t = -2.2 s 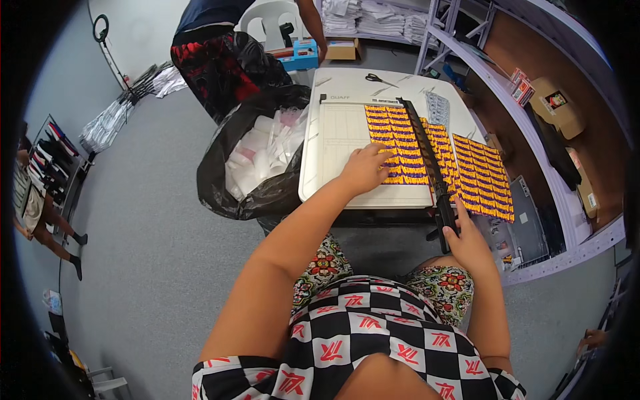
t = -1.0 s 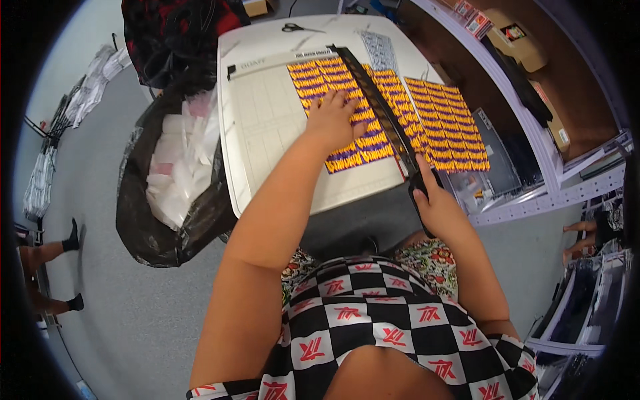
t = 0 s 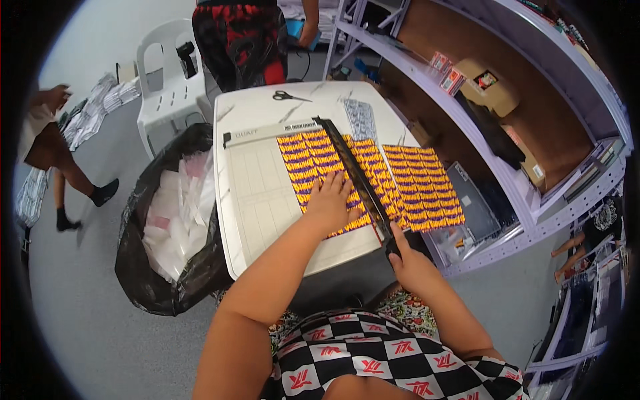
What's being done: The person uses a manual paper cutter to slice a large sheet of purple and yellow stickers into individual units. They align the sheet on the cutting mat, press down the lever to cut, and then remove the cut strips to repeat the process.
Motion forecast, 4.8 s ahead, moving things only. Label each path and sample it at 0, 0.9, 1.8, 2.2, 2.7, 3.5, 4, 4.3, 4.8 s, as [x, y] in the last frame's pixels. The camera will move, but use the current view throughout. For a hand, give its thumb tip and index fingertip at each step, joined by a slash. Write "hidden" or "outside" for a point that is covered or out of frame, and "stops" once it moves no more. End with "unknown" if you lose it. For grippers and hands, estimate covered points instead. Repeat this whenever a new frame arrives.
black paper cutter lever: [367, 195] [375, 198] [378, 204] [379, 204] [380, 204] [380, 203] [386, 206] [395, 183] [398, 171]
purple and yellow sticker sheet: [322, 180] [323, 180] [327, 189] [328, 191] [328, 189] [328, 186] [327, 186] [324, 185] [346, 177]
left hand: [360, 211]/[347, 180] [359, 207]/[348, 176] [360, 205]/[348, 175] [362, 204]/[348, 171] [357, 203]/[347, 173] [358, 204]/[348, 171] [358, 207]/[347, 175] [332, 172]/[323, 149] [334, 161]/[330, 145]
right hand: [392, 258]/[397, 222] [397, 256]/[401, 221] [397, 257]/[398, 225] [397, 257]/[398, 225] [396, 257]/[399, 222] [396, 256]/[400, 222] [405, 250]/[403, 214] [429, 210]/[416, 172] [441, 202]/[423, 163]

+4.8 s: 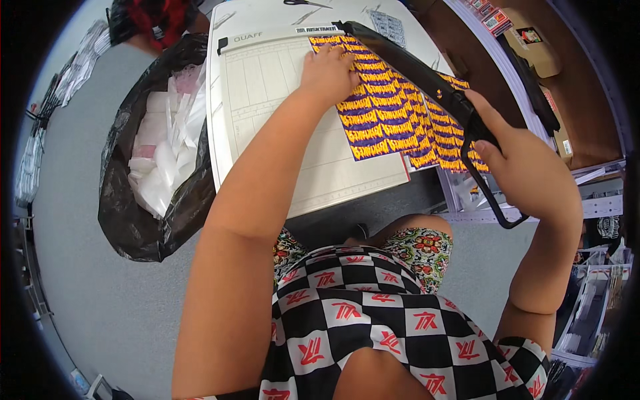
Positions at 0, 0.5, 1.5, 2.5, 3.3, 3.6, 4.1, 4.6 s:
black paper cutter lever: [443, 94] [434, 104] [432, 111] [425, 124] [417, 132] [415, 134] [416, 133] [411, 135]
right hand: [491, 145]/[475, 92] [478, 165]/[472, 113] [470, 167]/[466, 121] [456, 187]/[455, 140] [435, 197]/[439, 154] [431, 199]/[436, 157] [427, 198]/[435, 156] [423, 199]/[427, 159]

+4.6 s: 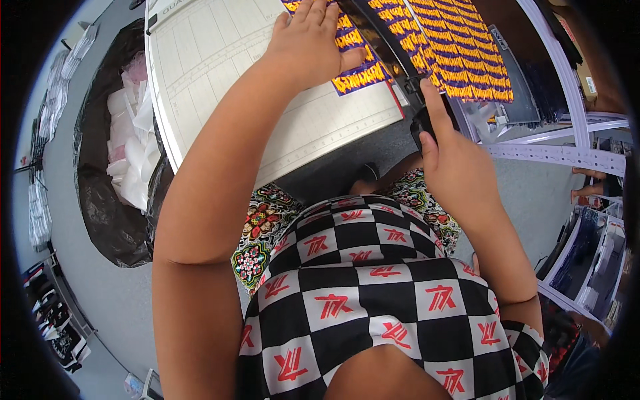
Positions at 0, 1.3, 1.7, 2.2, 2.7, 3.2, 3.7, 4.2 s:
black paper cutter lever: [397, 56] [391, 53] [384, 52] [443, 31] [447, 46] stops
purple and yellow sticker sheet: [328, 30] [322, 26] [320, 23] [320, 25] [371, 21] [387, 24] hidden hidden
purple and yellow sticker sheet: [462, 44] [462, 44] [462, 44] [462, 44] [456, 41] [449, 41] [166, 19] [306, 73]
left hand: [359, 46]/outside [369, 64]/[336, 12] [367, 64]/[334, 11] [373, 77]/[340, 22] [399, 63]/[373, 23] [325, 116]/[332, 81] unknown
right hand: [428, 139]/[427, 86] [421, 138]/[422, 85] [418, 135]/[420, 86] [474, 67]/[474, 4] [485, 98]/[483, 74] [485, 96]/[481, 82] [383, 274]/[329, 274] [452, 207]/[431, 182]

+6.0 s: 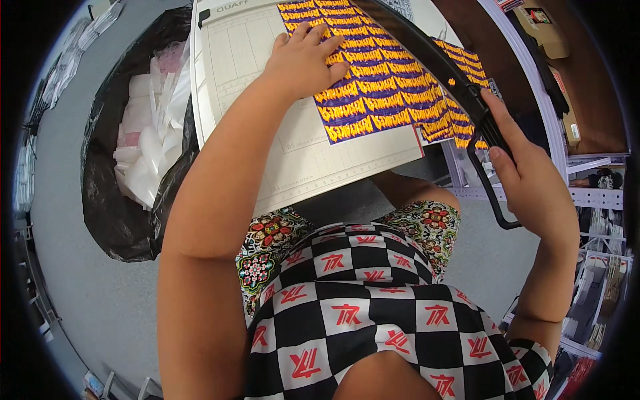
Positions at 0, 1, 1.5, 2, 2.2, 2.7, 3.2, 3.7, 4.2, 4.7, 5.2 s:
black paper cutter lever: [455, 82] [443, 101] [434, 106] [429, 107] [428, 107] [425, 108] [419, 107] [404, 91] [408, 88] [412, 97] [418, 98]
purple and yellow sticker sheet: hidden [363, 73] [357, 75] [351, 78] [348, 79] [345, 77] [342, 75] [338, 73] [351, 59] [342, 61] [344, 63]
right hand: [496, 150]/[489, 98] [468, 173]/[466, 123] [455, 179]/[455, 132] [449, 180]/[450, 135] [449, 180]/[451, 134] [445, 181]/[447, 137] [437, 181]/[442, 139] [428, 185]/[430, 143] [423, 178]/[426, 132] [431, 177]/[437, 135] [434, 176]/[441, 135]

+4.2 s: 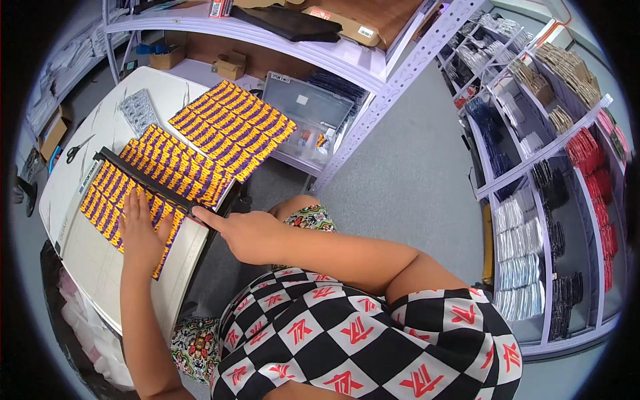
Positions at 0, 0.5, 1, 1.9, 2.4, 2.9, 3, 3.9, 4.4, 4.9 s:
black paper cutter lever: [166, 194] [173, 197] [176, 193] [149, 178] [144, 164] [162, 174] [162, 176] [168, 180] [177, 187] [183, 192]
purple and yellow sticker sheet: [130, 210] [130, 213] [131, 215] [134, 219] [152, 186] [157, 183] [156, 185] [157, 184] [159, 187] [157, 193]
left hand: [162, 218]/[138, 193] [182, 210]/[147, 191] unknown
right hand: [228, 239]/[200, 209] [232, 231]/[208, 202] [233, 229]/[208, 200] [200, 186]/[158, 167] [202, 156]/[155, 136] [222, 188]/[180, 159] [222, 188]/[180, 160] [226, 200]/[185, 171] [231, 216]/[197, 188] [236, 223]/[202, 195]

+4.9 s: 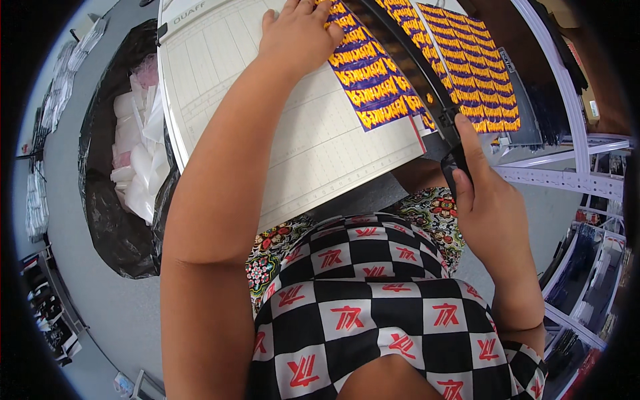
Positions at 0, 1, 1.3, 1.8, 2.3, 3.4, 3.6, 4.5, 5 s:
black paper cutter lever: [436, 90] [427, 95] [423, 93] [416, 87] [414, 87] [413, 84] [424, 75] [402, 86] [402, 86]
purple and yellow sticker sheet: [366, 54] [360, 58] [353, 55] [347, 55] [345, 57] [347, 54] [332, 46] [396, 47] hidden
purple and yellow sticker sheet: [471, 67] [471, 67] [471, 67] [471, 67] [471, 67] [471, 67] [471, 67] [473, 67] [332, 87]
left hand: [330, 23]/[320, 0] [327, 22]/outside [328, 20]/outside [392, 102]/[360, 40] [389, 100]/[361, 39] [390, 103]/[362, 40] [385, 102]/[354, 39] [407, 118]/[398, 74] [59, 146]/[63, 115]
right hand: [460, 176]/[462, 119] [449, 176]/[451, 126] [443, 176]/[449, 126] [443, 173]/[445, 124] [442, 172]/[444, 123] [441, 173]/[445, 126] [473, 159]/[471, 101] [493, 127]/[489, 112] [403, 232]/[379, 213]

